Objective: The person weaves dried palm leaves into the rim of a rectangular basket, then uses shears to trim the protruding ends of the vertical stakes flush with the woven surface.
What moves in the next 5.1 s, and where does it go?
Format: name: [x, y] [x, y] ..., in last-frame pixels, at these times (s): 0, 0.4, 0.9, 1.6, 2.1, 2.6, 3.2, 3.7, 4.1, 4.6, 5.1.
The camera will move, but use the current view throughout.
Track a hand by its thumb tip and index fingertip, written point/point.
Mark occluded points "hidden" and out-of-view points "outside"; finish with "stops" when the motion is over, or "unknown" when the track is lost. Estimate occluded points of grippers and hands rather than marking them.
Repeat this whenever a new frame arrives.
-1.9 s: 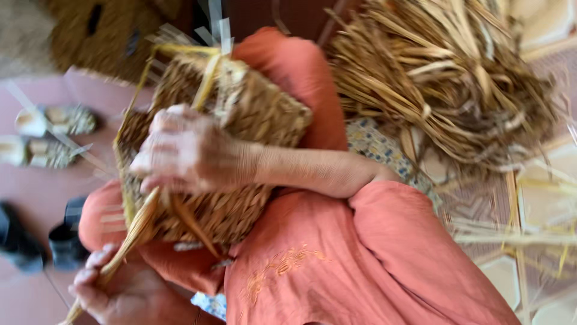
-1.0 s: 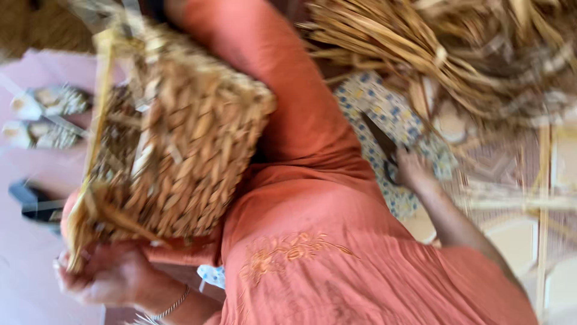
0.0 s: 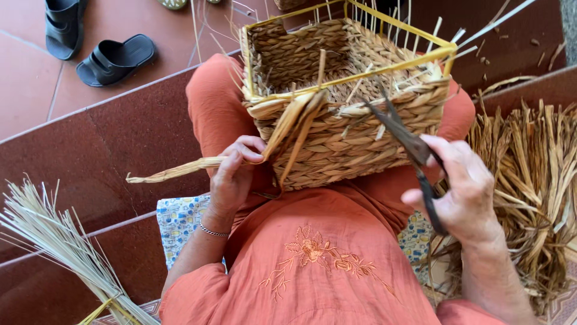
woven rectangular basket: [343, 95] [343, 91] [342, 93] [341, 102] [341, 100] [339, 102] [337, 102] [337, 98] [336, 100] stops
black-handled metal shears: [417, 158] [373, 117] [373, 110] [438, 161] [408, 139] [409, 150] [422, 159] [402, 140] [428, 163] [454, 155] [441, 137]
left hand: [235, 154]/[258, 161] [240, 154]/[261, 161] [234, 149]/[257, 157] [231, 149]/[252, 157] [231, 152]/[252, 156] [231, 152]/[250, 157] [230, 151]/[247, 157] [232, 152]/[250, 157] [230, 153]/[247, 158] [223, 153]/[240, 159] [223, 153]/[240, 159]
right hand: [397, 194]/[431, 136] [383, 165]/[402, 100] [404, 127]/[404, 89] [433, 204]/[453, 156] [413, 181]/[432, 138] [405, 178]/[433, 159] [414, 202]/[431, 153] [397, 179]/[413, 137] [420, 208]/[438, 163] [423, 184]/[459, 145] [408, 169]/[445, 127]

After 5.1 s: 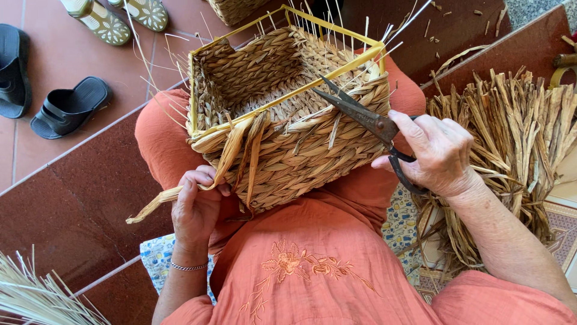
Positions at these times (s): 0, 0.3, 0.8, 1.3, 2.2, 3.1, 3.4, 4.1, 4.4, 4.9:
woven rectangular basket: [288, 108] [290, 106] [288, 109] [286, 108] [283, 117] [275, 119] [271, 118] [274, 118] [277, 118] [274, 114]
black-handled metal shears: [383, 128] [377, 121] [371, 123] [405, 118] [374, 163] [384, 158] [385, 160] [402, 152] [411, 136] [398, 125]
left hand: [189, 181]/[207, 183] [189, 180]/[207, 182] [188, 181]/[207, 184] [170, 167]/[193, 159] [317, 111]/[323, 90] [344, 92]/[352, 44] [331, 96]/[349, 64] [342, 66]/[351, 58] [357, 68]/[358, 59] [354, 63]/[352, 58]
right hand: [371, 160]/[395, 113] [364, 156]/[388, 104] [361, 152]/[384, 105] [384, 142]/[404, 103] [368, 196]/[377, 146] [374, 189]/[387, 141] [375, 189]/[390, 144] [392, 184]/[408, 138] [410, 175]/[424, 120] [401, 158]/[427, 124]

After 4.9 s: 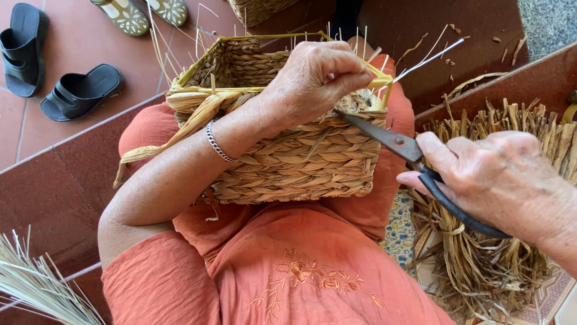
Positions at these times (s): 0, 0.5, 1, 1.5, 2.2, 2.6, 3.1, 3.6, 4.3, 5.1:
woven rectangular basket: [279, 122] [285, 122] [282, 119] [283, 119] [280, 136] [290, 137] [285, 136] [292, 132] [293, 133] [288, 121]
black-handled metal shears: [406, 148] [421, 169] [394, 162] [386, 163] [412, 200] [400, 195] [399, 189] [403, 173] [398, 174] [403, 165]
left hand: [367, 80]/[366, 74] [290, 52]/[289, 61] [316, 154]/[308, 152] [301, 149]/[301, 152] [348, 186]/[348, 181] [350, 186]/[359, 174] [348, 204]/[345, 198] [318, 178]/[327, 165] [353, 161]/[363, 152] [323, 156]/[328, 143]
right hand: [405, 182]/[436, 150] [410, 197]/[437, 149] [388, 178]/[404, 146] [385, 177]/[398, 145] [396, 211]/[424, 189] [388, 203]/[408, 182] [381, 200]/[406, 173] [393, 188]/[414, 160] [389, 185]/[408, 155] [387, 181]/[414, 155]

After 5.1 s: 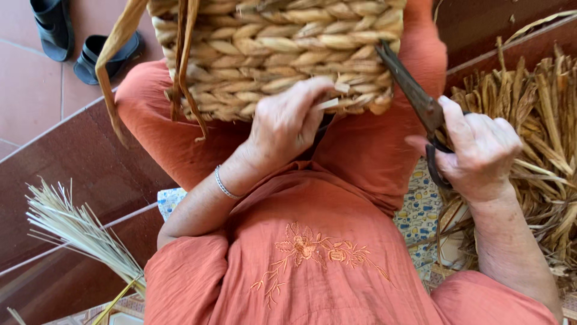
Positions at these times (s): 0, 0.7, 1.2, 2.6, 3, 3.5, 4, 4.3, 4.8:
woven rectangular basket: [275, 54] outside outside [292, 34] [290, 38] [288, 25] [288, 25] [288, 25] [260, 7]
black-handled metal shears: [430, 116] [431, 85] [408, 82] [395, 59] [389, 63] [415, 69] [381, 60] [342, 88] [271, 83]
left hand: [323, 102]/[327, 84] [316, 37]/[319, 28] [317, 52]/[320, 44] [259, 21]/[251, 6] [267, 22]/[260, 24] [202, 59]/[204, 62] [88, 85]/[58, 78] [173, 109]/[161, 107] [175, 110]/[163, 99]
right hand: [408, 137]/[445, 102] [412, 118]/[452, 64] [412, 112]/[427, 60] [397, 93]/[414, 33] [383, 93]/[403, 36] [400, 107]/[430, 45] [370, 99]/[389, 37] [337, 127]/[343, 57] [291, 128]/[267, 51]

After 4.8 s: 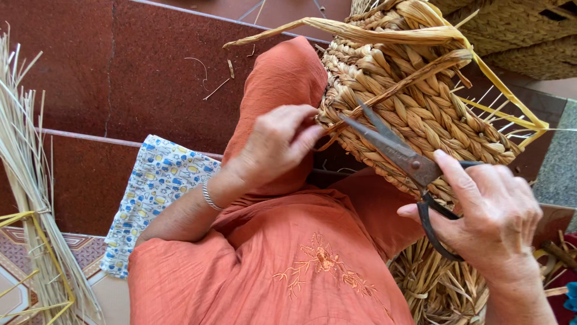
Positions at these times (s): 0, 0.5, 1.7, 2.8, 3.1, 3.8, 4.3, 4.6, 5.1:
woven rectangular basket: [415, 104] [394, 83] [391, 75] [395, 69] [359, 64] [378, 86] stops
black-handled metal shears: [422, 170] [414, 145] [556, 74] [570, 74] [442, 106] [422, 186] [422, 200] [400, 179] [394, 170]
left hand: [317, 125]/[313, 110] [329, 131]/[322, 112] [325, 130]/[331, 114] [339, 118]/[331, 86] [336, 120]/[310, 76] [329, 196]/[329, 200] [361, 127]/[371, 109] [365, 125]/[363, 121] [363, 124]/[359, 123]
right hand: [408, 204]/[444, 155] [413, 187]/[436, 125] [483, 21]/outside [536, 108]/[558, 63] [430, 117]/[440, 102] [442, 198]/[411, 180] [418, 214]/[414, 188] [387, 199]/[414, 173] [386, 185]/[407, 161]

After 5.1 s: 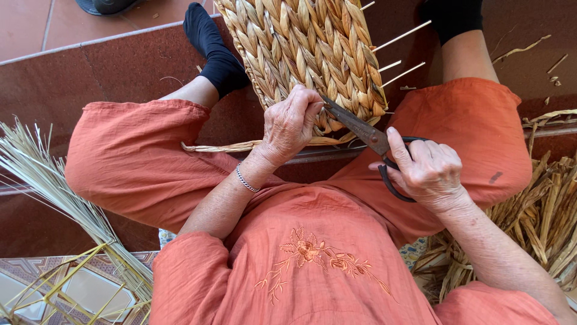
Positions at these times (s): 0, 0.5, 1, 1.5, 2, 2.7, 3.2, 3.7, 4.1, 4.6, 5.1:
woven rectangular basket: [305, 61] [305, 61] [305, 61] [305, 61] [305, 61] [290, 18] [287, 0] stops
black-handled metal shears: [379, 143] [398, 140] [387, 138] [380, 129] [382, 115] [337, 49] [326, 40] [358, 10] outside outside [330, 2]
left hand: [319, 100]/[313, 100] [308, 87]/[318, 71] [320, 89]/[319, 83] [318, 81]/[317, 77] [237, 62]/[230, 49] [251, 19]/[246, 11] [246, 5]/[243, 4] [200, 3]/outside outside outside outside
right hand: [374, 162]/[392, 128] [384, 164]/[415, 129] [382, 161]/[403, 125] [381, 151]/[397, 116] [371, 147]/[397, 103] [341, 82]/[352, 32] [332, 72]/[339, 22] [351, 52]/outside [340, 45]/outside [340, 32]/outside [343, 33]/outside

